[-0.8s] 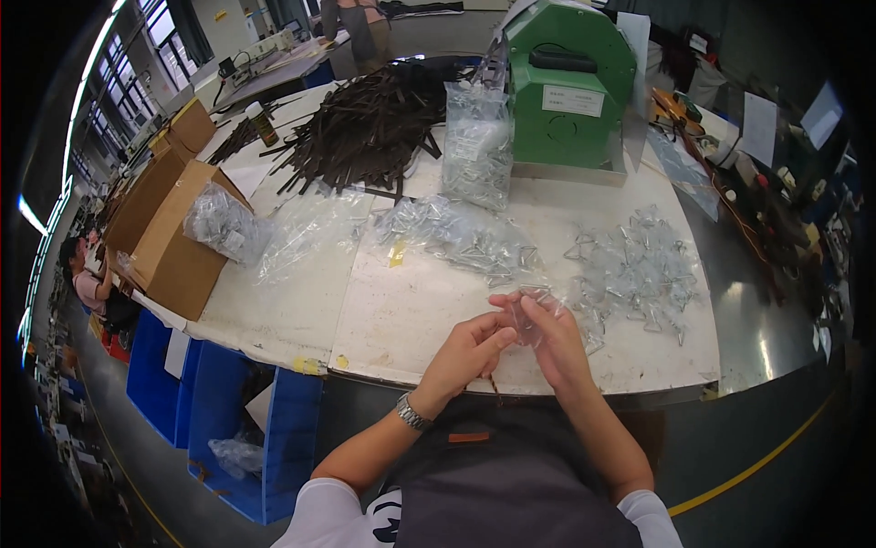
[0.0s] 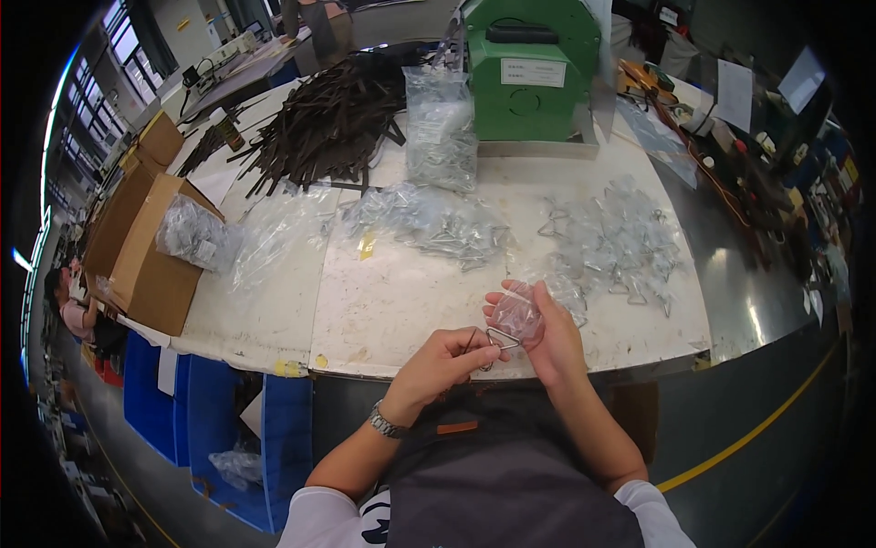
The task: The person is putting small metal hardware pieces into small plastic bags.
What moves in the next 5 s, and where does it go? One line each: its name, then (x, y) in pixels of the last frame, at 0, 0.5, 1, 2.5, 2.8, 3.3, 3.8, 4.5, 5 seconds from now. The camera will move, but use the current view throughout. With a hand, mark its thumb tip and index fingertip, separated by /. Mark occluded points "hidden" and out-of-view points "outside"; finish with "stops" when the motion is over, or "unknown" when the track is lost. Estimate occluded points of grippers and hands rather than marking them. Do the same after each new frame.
small clear bag with metal triangle ring: (511, 326) (493, 322) (503, 319) (487, 348) (485, 359) (482, 354) hidden hidden hidden
small clear bag with metal triangle ring: hidden hidden hidden hidden hidden hidden hidden (475, 276) (494, 323)
thin reddish-brown cord: (476, 359) (455, 391) hidden (433, 353) (440, 352) (451, 352) (460, 351) (459, 347) (507, 371)
left hand: (493, 347)/(500, 352) (474, 328)/(483, 328) (492, 336)/(495, 349) (428, 309)/(438, 289) (468, 367)/(493, 338) (474, 361)/(493, 354) (450, 264)/(456, 244) (464, 270)/(465, 278) (479, 311)/(487, 306)
right hand: (542, 282)/(503, 286) (536, 291)/(497, 285) (512, 315)/(499, 289) (501, 359)/(490, 376) (499, 357)/(492, 376) (491, 360)/(488, 371) (578, 264)/(578, 236) (484, 297)/(486, 264) (481, 332)/(474, 337)

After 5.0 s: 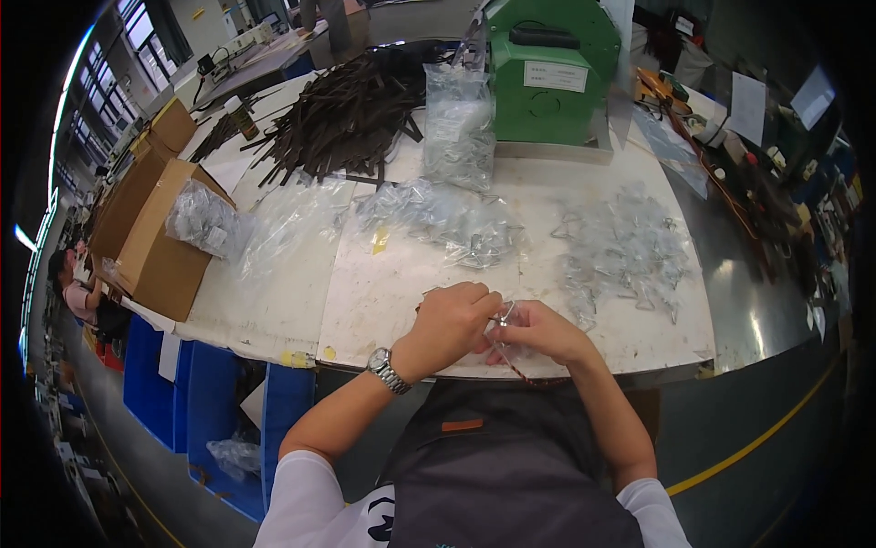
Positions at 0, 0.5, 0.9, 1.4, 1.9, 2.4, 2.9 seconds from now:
small clear bag with metal triangle ring: (504, 322) (516, 298) (497, 316) (515, 307) (514, 310) (496, 334) (492, 343)
thin reddish-brown cord: (515, 370) (494, 369) (492, 367) (474, 364) hidden hidden hidden
left hand: (490, 309)/(498, 304) (500, 310)/(504, 314) (503, 321)/(506, 323) (483, 311)/(491, 311) (499, 319)/(500, 331) (497, 337)/(503, 334) (495, 345)/(502, 342)
right hand: (491, 331)/(483, 335) (523, 277)/(502, 273) (526, 289)/(499, 290) (545, 280)/(512, 281) (523, 304)/(506, 286) (495, 345)/(485, 307) (513, 346)/(484, 369)

